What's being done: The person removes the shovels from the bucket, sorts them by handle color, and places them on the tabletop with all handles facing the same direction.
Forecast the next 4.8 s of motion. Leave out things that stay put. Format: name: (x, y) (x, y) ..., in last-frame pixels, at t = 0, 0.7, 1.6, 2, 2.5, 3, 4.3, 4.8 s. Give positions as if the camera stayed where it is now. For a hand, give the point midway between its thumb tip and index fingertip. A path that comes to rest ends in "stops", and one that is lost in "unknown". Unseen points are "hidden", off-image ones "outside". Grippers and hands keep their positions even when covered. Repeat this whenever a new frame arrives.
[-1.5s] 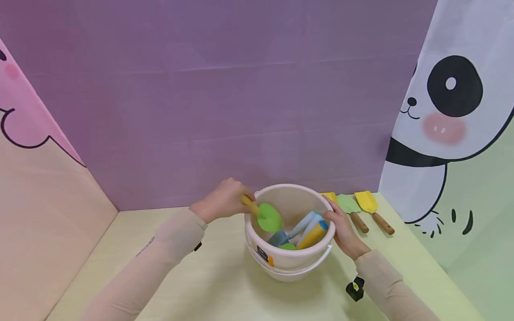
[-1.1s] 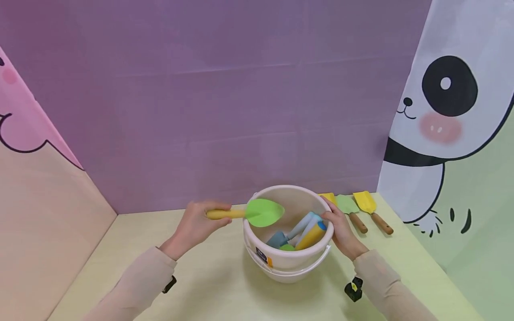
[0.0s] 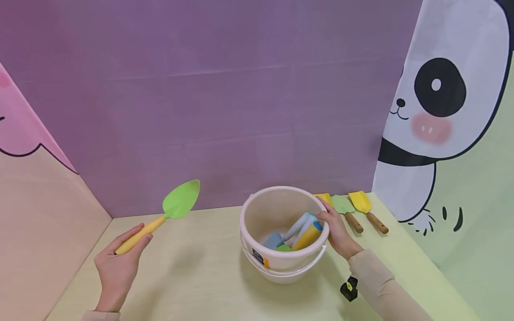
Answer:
green shovel with yellow handle: (161, 220) (135, 226) (125, 244) (124, 245) (123, 241) stops
left hand: (144, 229) (126, 230) (116, 246) (117, 246) (117, 247) (117, 249) (114, 250) (101, 245)

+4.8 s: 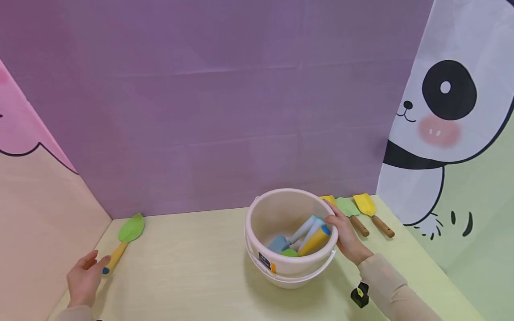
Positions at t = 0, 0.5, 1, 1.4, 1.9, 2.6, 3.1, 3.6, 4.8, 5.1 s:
green shovel with yellow handle: (301, 252) (301, 252) (301, 252) (301, 252) (301, 252) (301, 252) (301, 251) (300, 251) (276, 236) (271, 240)
left hand: (102, 248) (135, 233) (176, 230) (223, 243) (277, 243) (305, 229) (313, 234) (307, 240) (279, 221) (274, 220)

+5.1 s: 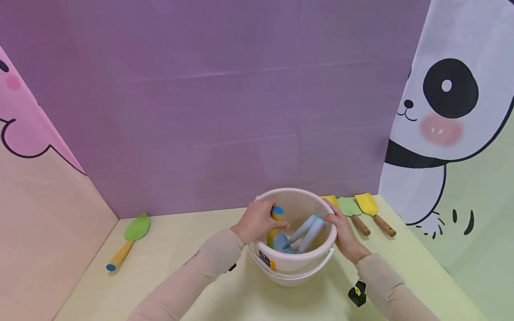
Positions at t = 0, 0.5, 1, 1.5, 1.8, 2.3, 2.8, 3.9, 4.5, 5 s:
green shovel with yellow handle: (271, 239) (269, 240) (265, 237) (263, 236) (264, 237) (267, 232) (271, 218) (244, 220) (200, 205) (179, 205)
left hand: (274, 219) (269, 220) (264, 224) (261, 225) (261, 226) (261, 224) (262, 215) (225, 223) (180, 214) (164, 212)

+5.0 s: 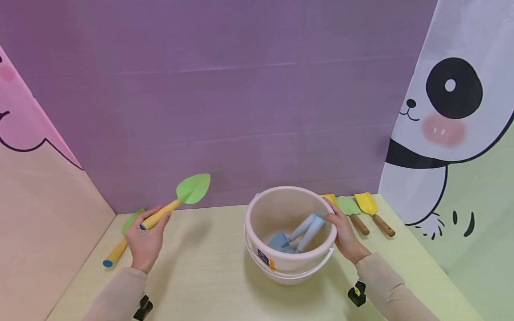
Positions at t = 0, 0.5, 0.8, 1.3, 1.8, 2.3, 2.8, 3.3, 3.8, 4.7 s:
green shovel with yellow handle: (177, 202) (170, 212) (167, 219) (164, 229) (157, 234) (147, 237) (147, 236) (150, 234) stops
left hand: (162, 209) (157, 217) (154, 223) (152, 231) (148, 236) (139, 236) (139, 238) (140, 240) stops

